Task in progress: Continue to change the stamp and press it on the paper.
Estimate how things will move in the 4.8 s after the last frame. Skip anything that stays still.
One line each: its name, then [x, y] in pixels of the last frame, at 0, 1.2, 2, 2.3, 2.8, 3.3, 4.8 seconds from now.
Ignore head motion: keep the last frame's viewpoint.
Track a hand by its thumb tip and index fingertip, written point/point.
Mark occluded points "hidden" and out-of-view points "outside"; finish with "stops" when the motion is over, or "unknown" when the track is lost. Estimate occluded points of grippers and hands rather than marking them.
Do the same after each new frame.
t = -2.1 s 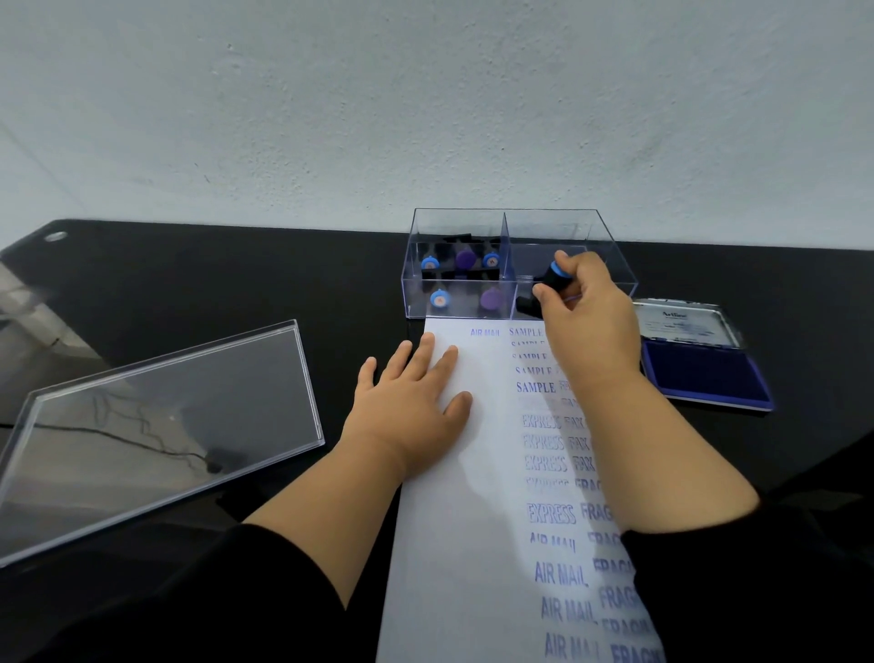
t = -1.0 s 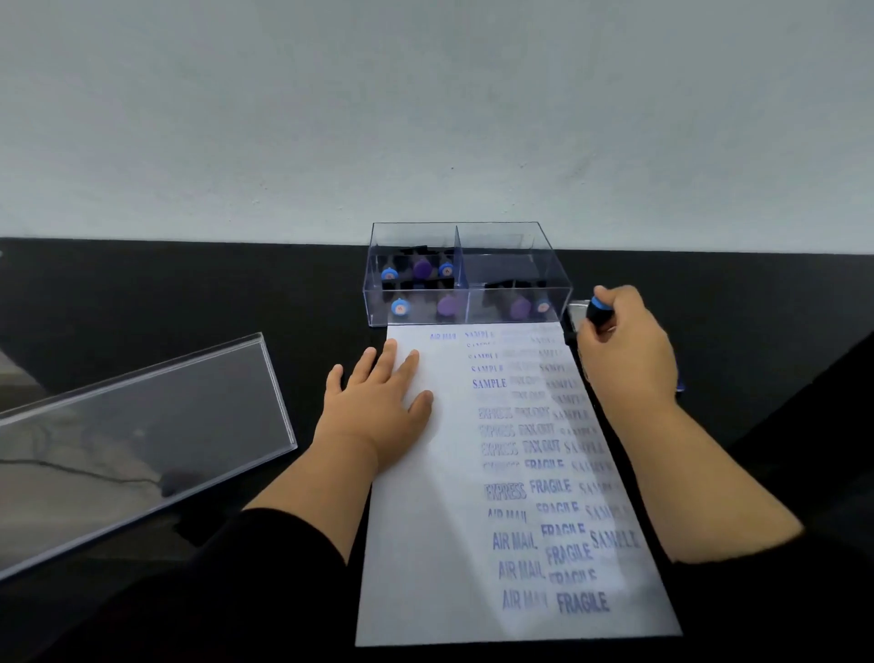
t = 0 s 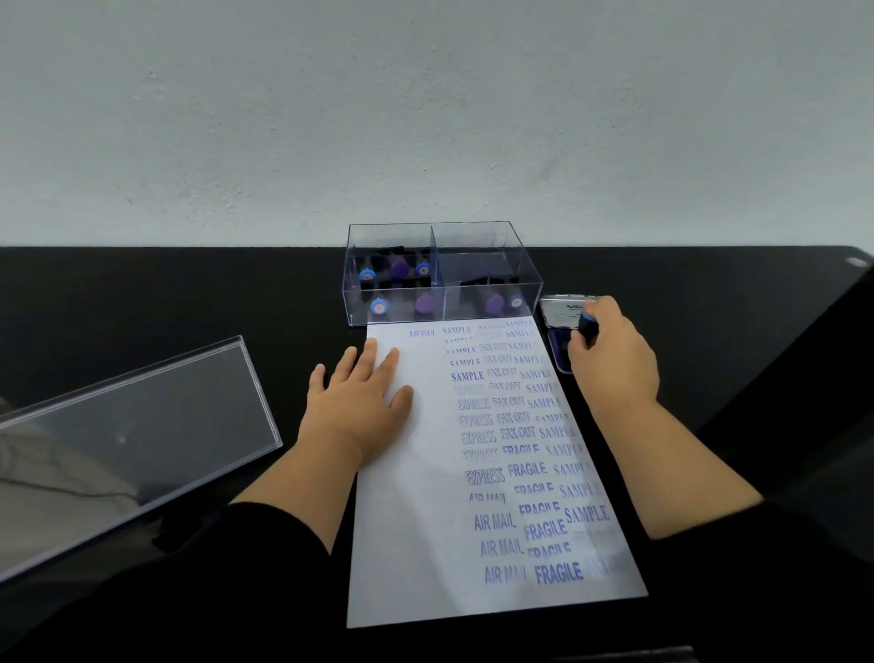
black rubber stamp with blue cap: [586, 328] [441, 303] [426, 323] [426, 322] [425, 323] [426, 319] [469, 295]
right hand: [584, 329]/[584, 316] [436, 303]/[437, 283] [419, 323]/[418, 302] [417, 323]/[417, 303] [418, 323]/[416, 308] [420, 320]/[417, 303] [464, 291]/[471, 271]

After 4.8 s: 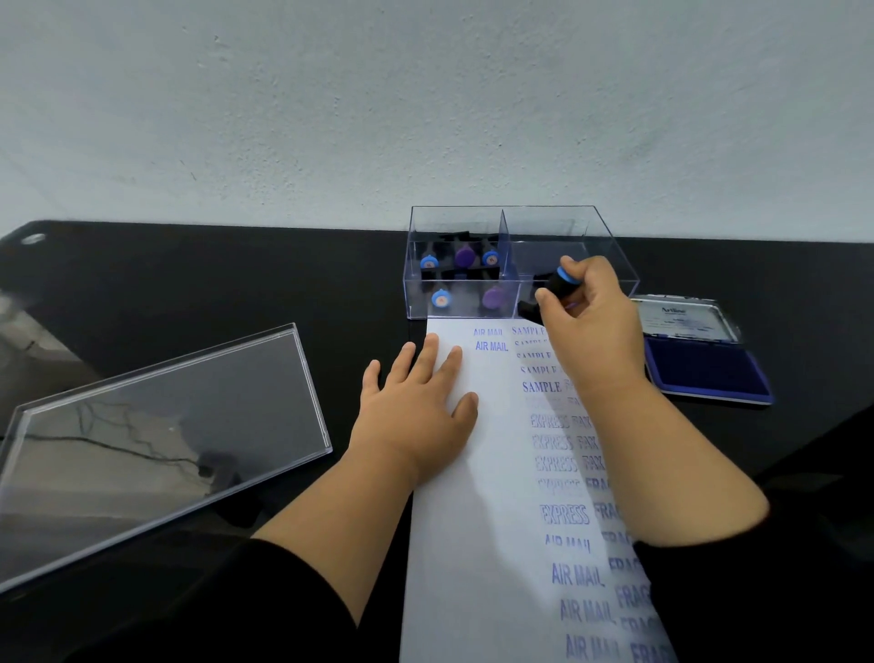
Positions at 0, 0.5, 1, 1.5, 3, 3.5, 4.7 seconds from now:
black rubber stamp with blue cap: [550, 291] [547, 291] [598, 237] [559, 203] [522, 254] stops
black rubber stamp with purple cap: [574, 296] [574, 296] [574, 296] [574, 296] [574, 296] hidden [735, 305]
left hand: [467, 384]/[457, 336] [467, 385]/[451, 336] [481, 326]/[484, 315] [497, 244]/[484, 209] [488, 250]/[477, 217] [490, 251]/[480, 218] [466, 371]/[467, 323]
right hand: [545, 287]/[555, 263] [534, 290]/[549, 262] [581, 236]/[603, 219] [562, 198]/[549, 180] [532, 230]/[532, 235] [529, 259]/[553, 298] [716, 318]/[730, 276]

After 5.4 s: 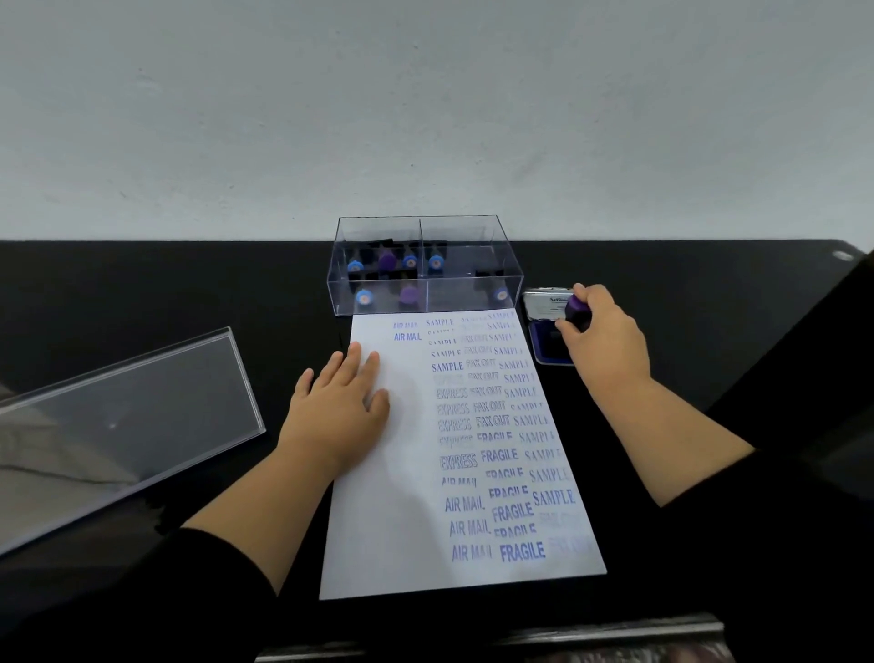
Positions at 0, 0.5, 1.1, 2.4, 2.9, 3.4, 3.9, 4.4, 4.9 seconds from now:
black rubber stamp with purple cap: [575, 314] [573, 304] [446, 297] [438, 307] [465, 296] [464, 296] [464, 296] [490, 294] [572, 309]
right hand: [564, 318]/[577, 291] [560, 308]/[574, 279] [430, 301]/[441, 281] [418, 312]/[432, 289] [448, 297]/[466, 276] [446, 298]/[463, 277] [445, 299]/[462, 277] [473, 297]/[487, 277] [559, 312]/[567, 290]

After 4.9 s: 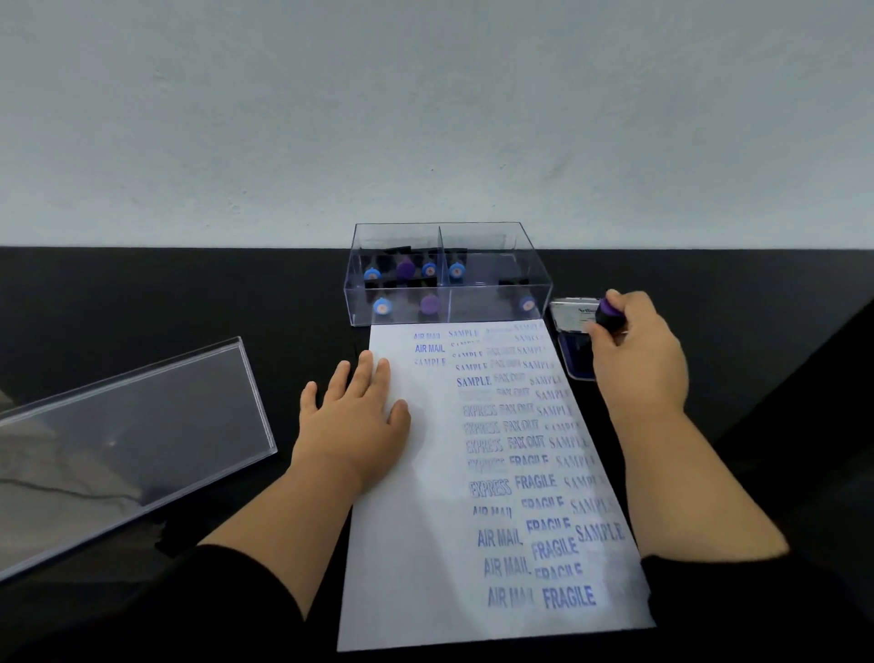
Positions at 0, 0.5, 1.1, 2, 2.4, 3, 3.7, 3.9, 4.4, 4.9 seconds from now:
black rubber stamp with purple cap: [606, 320] [609, 328] [595, 319] [440, 337] [433, 349] [455, 335] [497, 318] [497, 317] [498, 318] [590, 327]
right hand: [596, 323]/[604, 299] [603, 331]/[611, 315] [588, 317]/[601, 296] [425, 339]/[437, 313] [417, 352]/[427, 333] [436, 339]/[451, 317] [479, 318]/[496, 297] [478, 318]/[495, 297] [479, 319]/[496, 297] [577, 331]/[587, 313]

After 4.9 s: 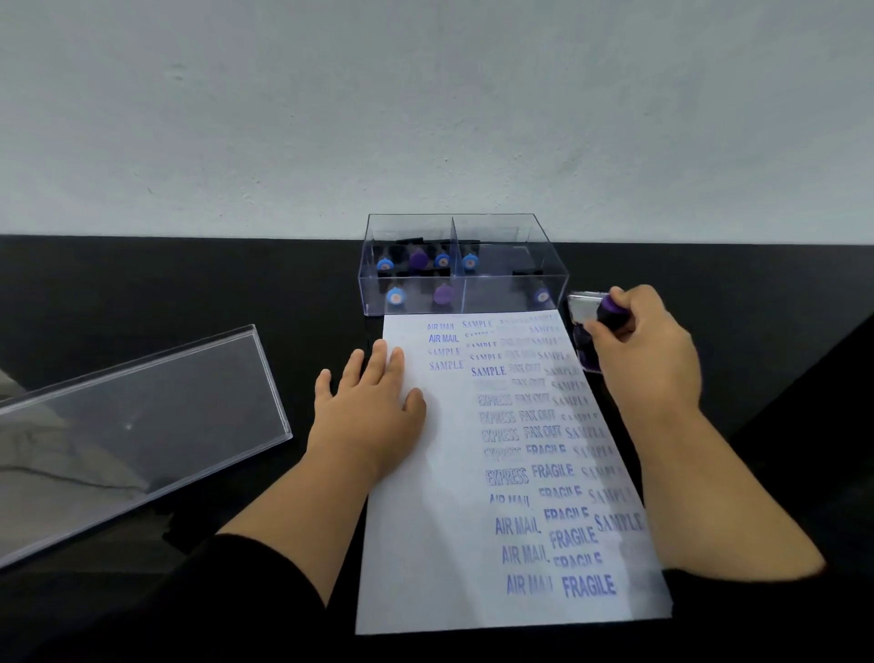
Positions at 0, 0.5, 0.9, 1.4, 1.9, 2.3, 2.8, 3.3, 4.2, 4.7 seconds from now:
black rubber stamp with purple cap: [609, 317] [627, 324] [625, 324] [619, 317] [531, 322] [470, 333] [453, 353] [451, 354] [524, 319] [525, 321]
left hand: [410, 380]/[395, 336] [410, 380]/[395, 338] [410, 381]/[395, 338] [411, 390]/[397, 344] [402, 399]/[389, 349] stops
right hand: [595, 321]/[606, 303] [616, 326]/[626, 310] [615, 327]/[626, 310] [609, 318]/[621, 296] [514, 321]/[525, 298] [453, 336]/[465, 314] [438, 356]/[446, 339] [438, 354]/[446, 342] [506, 319]/[523, 299] [508, 321]/[525, 299]

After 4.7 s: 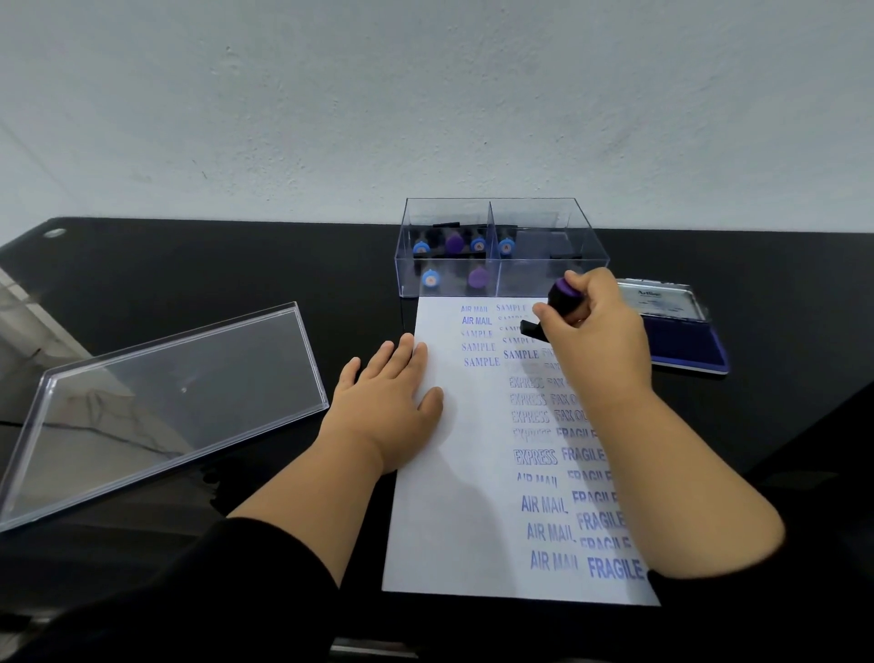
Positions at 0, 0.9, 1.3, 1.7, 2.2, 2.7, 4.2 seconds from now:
black rubber stamp with purple cap: [560, 303] [612, 293] [668, 302] [666, 306] [664, 311] [665, 311] [497, 335]
right hand: [542, 303]/[561, 281] [593, 293]/[614, 270] [654, 304]/[672, 281] [655, 309]/[668, 287] [655, 313]/[667, 295] [654, 313]/[664, 298] [480, 337]/[490, 319]

